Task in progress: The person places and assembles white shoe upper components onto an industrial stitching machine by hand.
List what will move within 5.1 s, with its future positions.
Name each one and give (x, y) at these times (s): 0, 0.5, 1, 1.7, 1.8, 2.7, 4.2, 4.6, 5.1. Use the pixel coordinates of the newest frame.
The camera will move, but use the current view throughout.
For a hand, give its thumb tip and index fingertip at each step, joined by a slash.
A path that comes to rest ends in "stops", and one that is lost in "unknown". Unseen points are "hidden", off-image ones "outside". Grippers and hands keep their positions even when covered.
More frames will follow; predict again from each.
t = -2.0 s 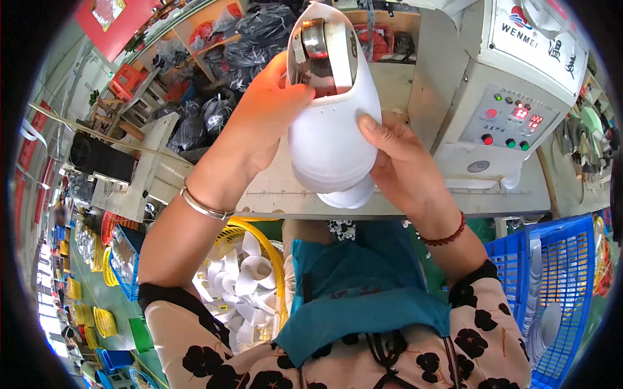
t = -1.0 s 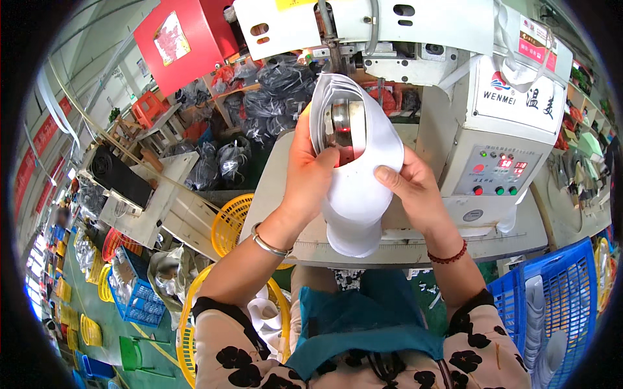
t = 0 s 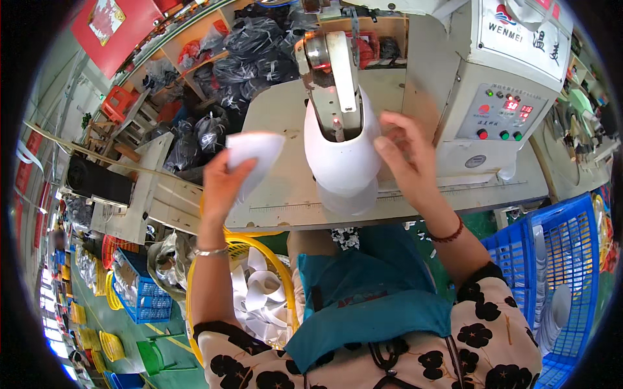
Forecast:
stack of white shoe uppers: (343, 160) (345, 161) (348, 161) (354, 153) (356, 153) (334, 161) (355, 151) (356, 151) (362, 144)
left hand: (252, 162)/(249, 153) (284, 137)/(284, 119) (307, 121)/(312, 107) (314, 128)/(319, 99) (314, 127)/(319, 97) (311, 119)/(310, 87) (278, 98)/(304, 80) (279, 84)/(311, 76) (277, 76)/(311, 65)
right hand: (383, 143)/(385, 120) (370, 134)/(363, 120) (375, 136)/(356, 127) (373, 112)/(361, 108) (376, 114)/(363, 107) (352, 153)/(333, 133) (363, 137)/(353, 127) (371, 124)/(354, 111) (379, 104)/(360, 92)

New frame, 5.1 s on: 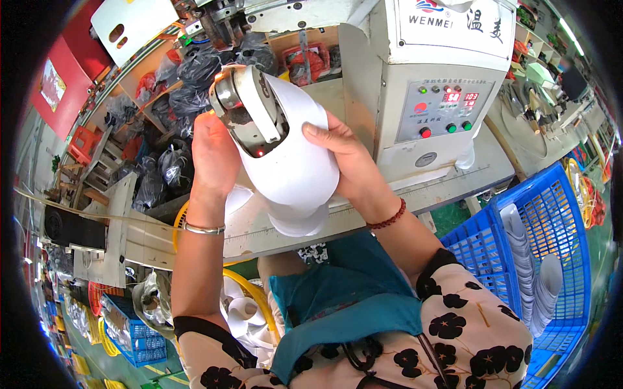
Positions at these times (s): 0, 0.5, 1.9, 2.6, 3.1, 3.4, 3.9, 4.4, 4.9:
stack of white shoe uppers: (292, 170) (280, 165) (254, 181) (153, 198) (225, 199) (203, 195) stops
stack of white shoe uppers: (299, 220) (299, 220) (299, 220) (299, 220) (299, 220) (285, 192) (287, 177) (285, 167) (274, 180)
left hand: (211, 112)/(242, 95) (200, 106)/(231, 84) (179, 110)/(210, 92) (144, 190)/(148, 182) (213, 193)/(211, 189) (242, 157)/(261, 145) (240, 154)/(255, 137) (236, 148)/(251, 121) (259, 153)/(259, 126)
right hand: (310, 124)/(292, 114) (297, 134)/(282, 128) (283, 149)/(271, 110) (306, 226)/(295, 211) (327, 190)/(323, 181) (324, 183)/(320, 176) (322, 143)/(319, 128) (320, 135)/(319, 111) (299, 181)/(301, 141)

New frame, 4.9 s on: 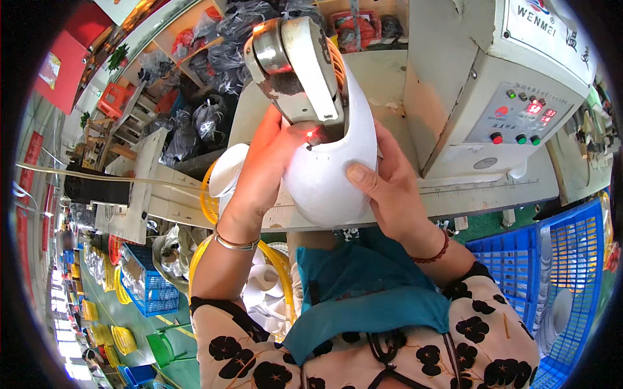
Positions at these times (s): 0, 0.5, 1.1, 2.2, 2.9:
stack of white shoe uppers: (329, 175) (333, 177) (337, 173) (328, 171) (311, 180)
left hand: (307, 127)/(308, 93) (303, 131)/(306, 89) (306, 131)/(300, 79) (300, 119)/(310, 76) (324, 120)/(326, 64)
right hand: (351, 167)/(356, 117) (356, 160)/(352, 112) (357, 152)/(353, 104) (363, 143)/(359, 108) (352, 171)/(356, 118)

